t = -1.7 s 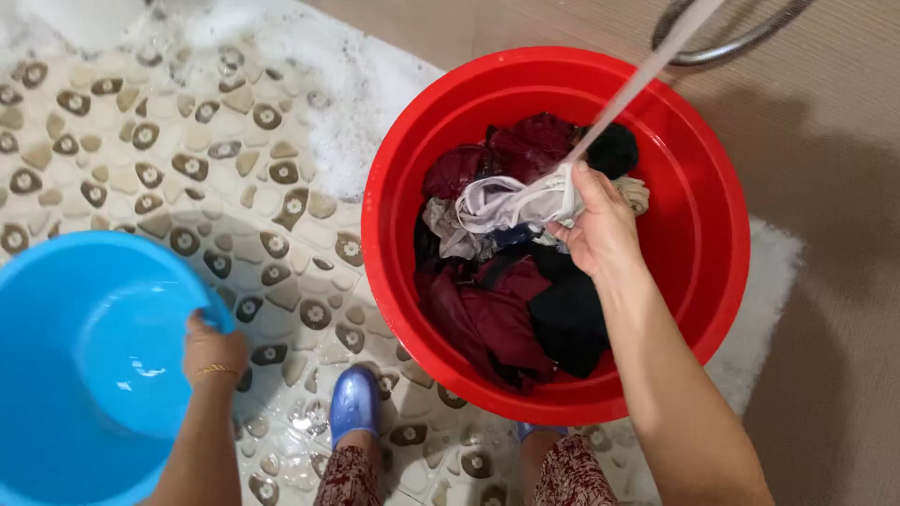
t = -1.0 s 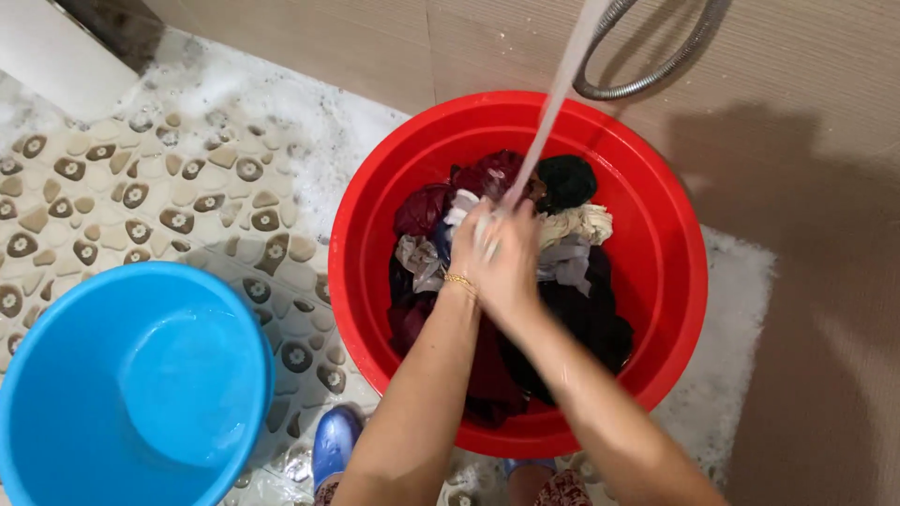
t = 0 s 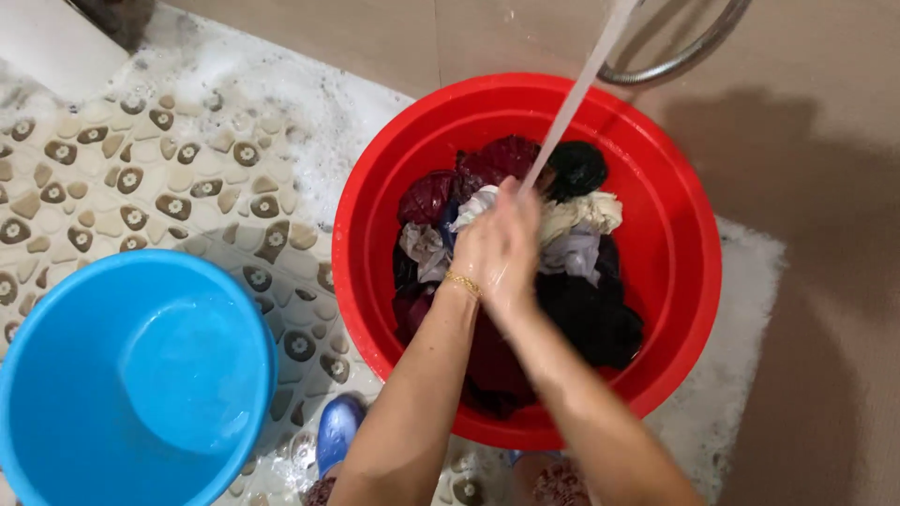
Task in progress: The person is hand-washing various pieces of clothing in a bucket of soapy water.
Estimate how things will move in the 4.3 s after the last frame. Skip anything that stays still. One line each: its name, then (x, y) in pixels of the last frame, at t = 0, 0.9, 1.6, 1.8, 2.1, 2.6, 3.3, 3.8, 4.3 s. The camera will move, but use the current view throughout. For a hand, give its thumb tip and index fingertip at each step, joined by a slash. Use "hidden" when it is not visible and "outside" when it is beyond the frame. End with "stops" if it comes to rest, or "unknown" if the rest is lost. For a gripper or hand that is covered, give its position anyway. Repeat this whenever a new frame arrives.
small white cloth: (477, 209) (489, 212) (501, 226) (514, 218) (473, 223) (480, 215) (483, 220) (474, 219) (473, 230)
left hand: (493, 212)/(510, 205) (495, 199)/(518, 195) (519, 267)/(515, 251) (480, 216)/(503, 263) (525, 248)/(520, 224) (507, 213)/(524, 212) (505, 214)/(520, 198) (503, 213)/(519, 205) (509, 205)/(522, 218)
right hand: (500, 212)/(506, 188) (507, 245)/(514, 217) (520, 191)/(499, 194) (563, 171)/(532, 175) (517, 210)/(527, 203) (521, 224)/(513, 189) (501, 232)/(518, 208) (535, 184)/(533, 168) (531, 197)/(531, 183)

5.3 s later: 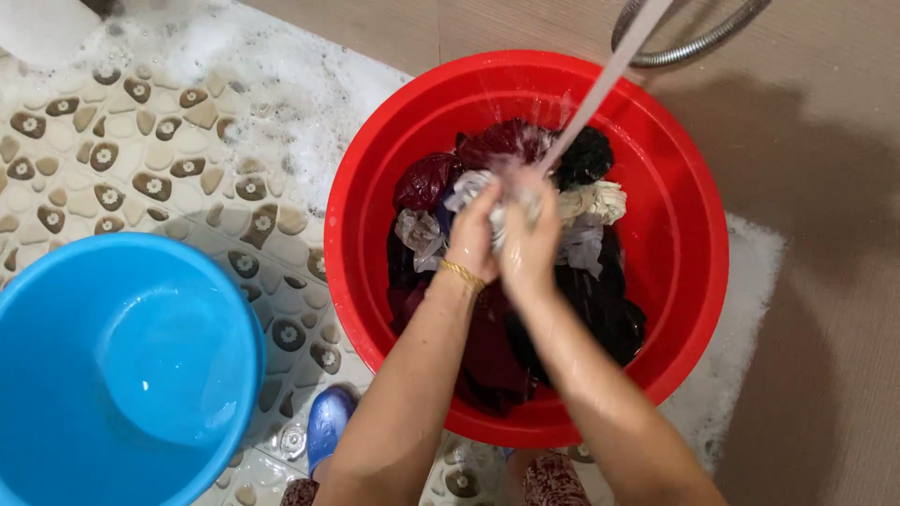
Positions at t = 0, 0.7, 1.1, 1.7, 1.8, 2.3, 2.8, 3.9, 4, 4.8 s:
small white cloth: (492, 201) (498, 193) (509, 189) (519, 185) (506, 210) (523, 186) (523, 248) (183, 307) (188, 332) (188, 332)
small gray-brown cloth: (419, 236) (419, 236) (419, 236) (419, 236) (419, 236) (419, 236) (419, 236) (433, 226) (420, 225) (510, 203)
left hand: (501, 184)/(514, 180) (503, 173)/(525, 174) (527, 181)/(549, 173) (470, 165)/(515, 187) (471, 159)/(519, 176) (526, 180)/(549, 200) (542, 285)/(541, 272) (203, 284)/(137, 251) (237, 240)/(172, 198) (483, 168)/(531, 169)
right hand: (518, 196)/(530, 174) (520, 201)/(514, 179) (575, 143)/(553, 158) (535, 189)/(534, 150) (516, 216)/(508, 198) (535, 137)/(537, 122) (504, 220)/(496, 216) (440, 267)/(446, 246) (427, 260)/(433, 255) (512, 175)/(527, 167)

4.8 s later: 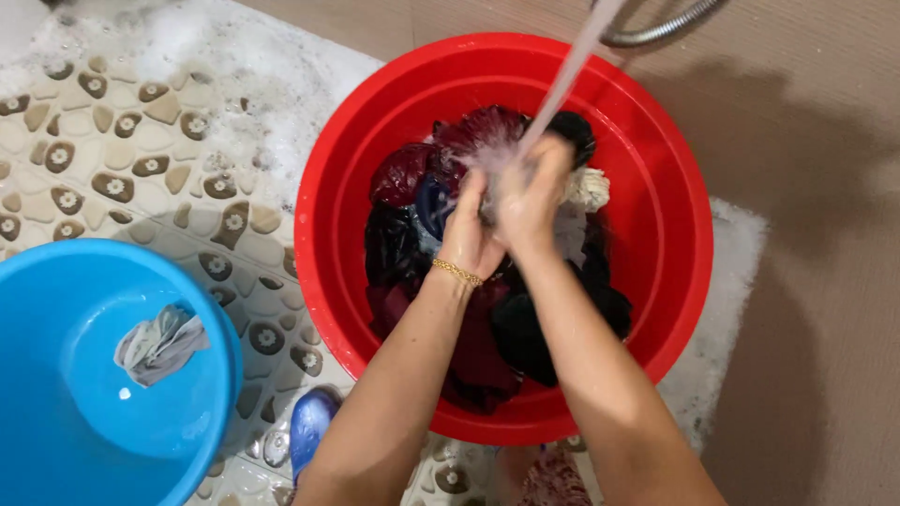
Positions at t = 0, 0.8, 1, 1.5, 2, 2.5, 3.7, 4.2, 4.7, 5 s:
small gray-brown cloth: (496, 197) (485, 202) (501, 181) (492, 195) (513, 189) (496, 197) (501, 214) (506, 189) (485, 194) (496, 180)
left hand: (468, 163)/(516, 164) (485, 176)/(501, 149) (491, 181)/(506, 159) (483, 151)/(512, 148) (481, 161)/(497, 157) (494, 182)/(499, 153) (490, 170)/(515, 177) (472, 163)/(485, 158) (476, 152)/(507, 155) (491, 157)/(497, 136)
right hand: (497, 169)/(512, 161) (493, 202)/(505, 162) (515, 154)/(522, 119) (496, 209)/(508, 168) (550, 138)/(519, 143) (513, 173)/(529, 143) (483, 227)/(497, 192) (552, 154)/(518, 151) (470, 208)/(476, 171) (489, 194)/(507, 161)

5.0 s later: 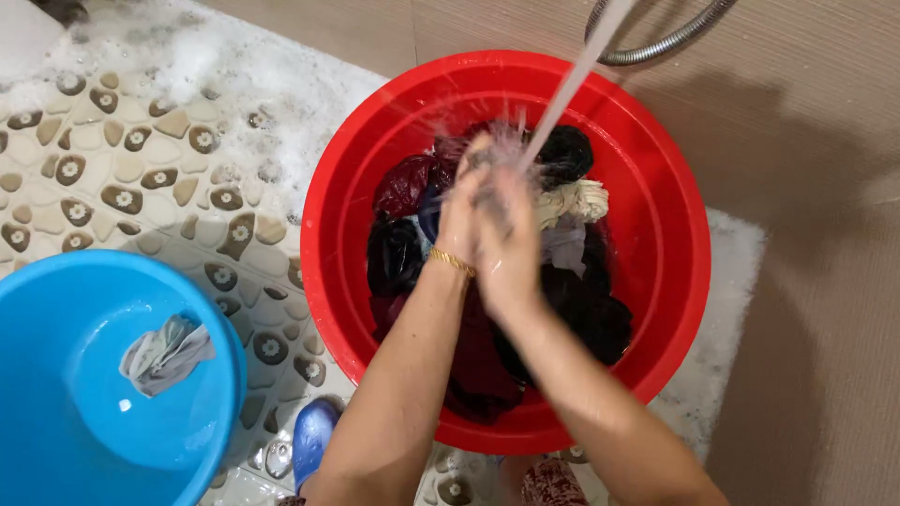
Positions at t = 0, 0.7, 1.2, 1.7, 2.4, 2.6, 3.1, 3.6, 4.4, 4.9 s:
small gray-brown cloth: (491, 190) (495, 192) (522, 196) (503, 203) (456, 254) (434, 256) (158, 359) (178, 382) stops
small lavender-gray cloth: (562, 246) (562, 246) (562, 246) (562, 246) (562, 246) (562, 246) (558, 236) (483, 205) (486, 209) (480, 212)
left hand: (487, 166)/(493, 144) (480, 153)/(513, 155) (498, 174)/(505, 168) (488, 176)/(503, 152) (462, 199)/(482, 207) (441, 199)/(461, 208) (192, 281)/(161, 266) (458, 160)/(511, 179) (479, 191)/(497, 162) (490, 190)/(509, 164)
right hand: (484, 203)/(502, 169) (509, 209)/(517, 168) (551, 137)/(519, 152) (525, 164)/(524, 146) (456, 254)/(462, 233) (431, 241)/(436, 238) (544, 244)/(574, 208) (480, 220)/(495, 217) (497, 186)/(507, 159) (498, 191)/(482, 156)

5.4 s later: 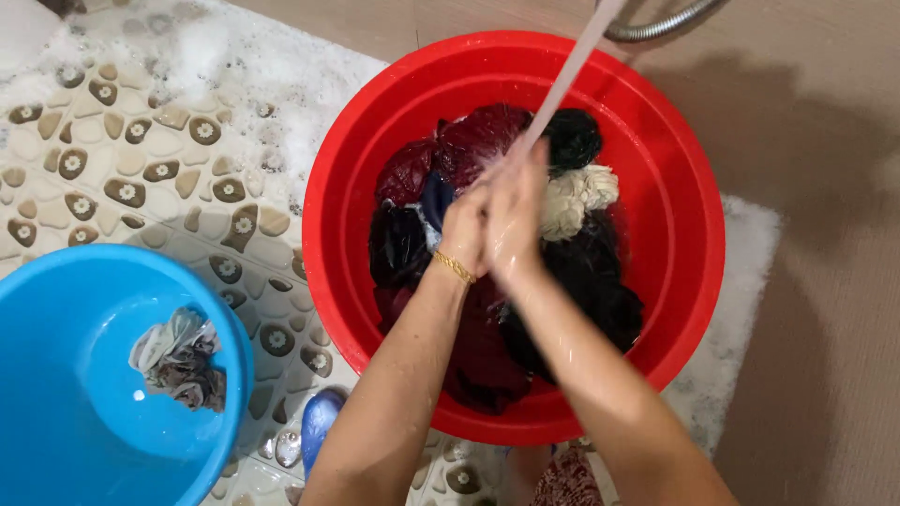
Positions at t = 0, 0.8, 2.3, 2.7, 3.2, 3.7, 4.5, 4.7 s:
small lavender-gray cloth: (488, 211) (499, 215) (499, 199) (480, 207) (508, 205) (487, 222) (198, 261) (165, 330)
cream garment: (578, 198) (578, 198) (578, 198) (578, 198) (578, 198) (578, 198) (578, 198) (558, 208)
left hand: (488, 186)/(509, 160) (500, 193)/(518, 171) (488, 171)/(487, 190) (479, 167)/(490, 142) (500, 197)/(513, 170) (477, 181)/(505, 176) (217, 210)/(214, 247) (196, 253)/(178, 261)
right hand: (498, 169)/(526, 117) (507, 175)/(504, 155) (499, 200)/(510, 178) (474, 200)/(475, 166) (519, 159)/(519, 148) (496, 230)/(507, 189) (555, 205)/(558, 186) (550, 219)/(576, 196)

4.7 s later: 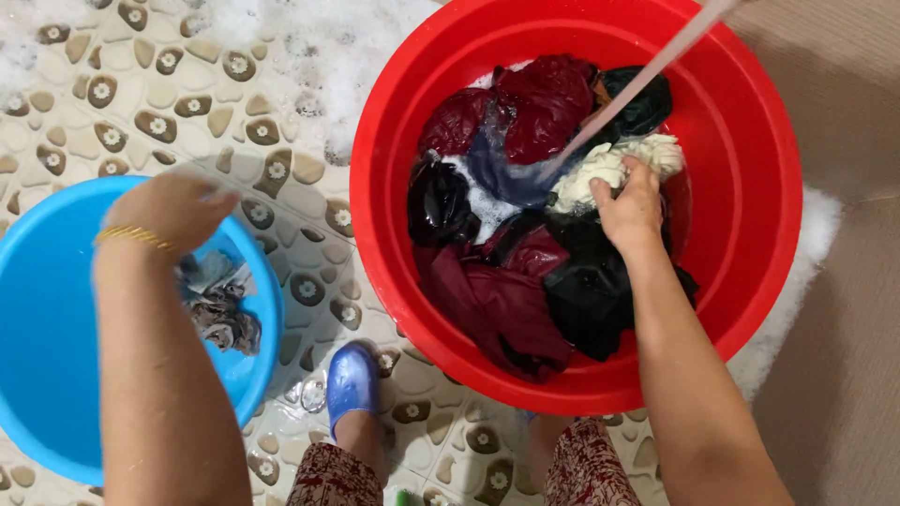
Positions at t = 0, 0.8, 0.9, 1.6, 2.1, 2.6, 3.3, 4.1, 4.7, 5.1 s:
small lavender-gray cloth: (195, 273) (174, 300) stops
cream garment: (616, 169) (663, 192) (669, 194) (648, 187) (637, 181) (666, 165) (606, 246) (581, 248) (602, 210) (733, 142)
left hand: (226, 195)/(207, 202) (450, 203)/(445, 198) (446, 202)/(440, 198) (480, 243)/(485, 215) (505, 206)/(490, 185) (563, 179)/(556, 163) (519, 249)/(496, 237) (432, 145)/(435, 141) (367, 26)/(376, 34) outside/(393, 0)
right hand: (595, 183)/(625, 159) (748, 197)/(723, 191) (774, 202)/(734, 195) (586, 195)/(598, 174) (604, 193)/(641, 159) (750, 101)/(722, 103) (690, 241)/(675, 235) (636, 377)/(618, 357) (716, 249)/(706, 234) outside

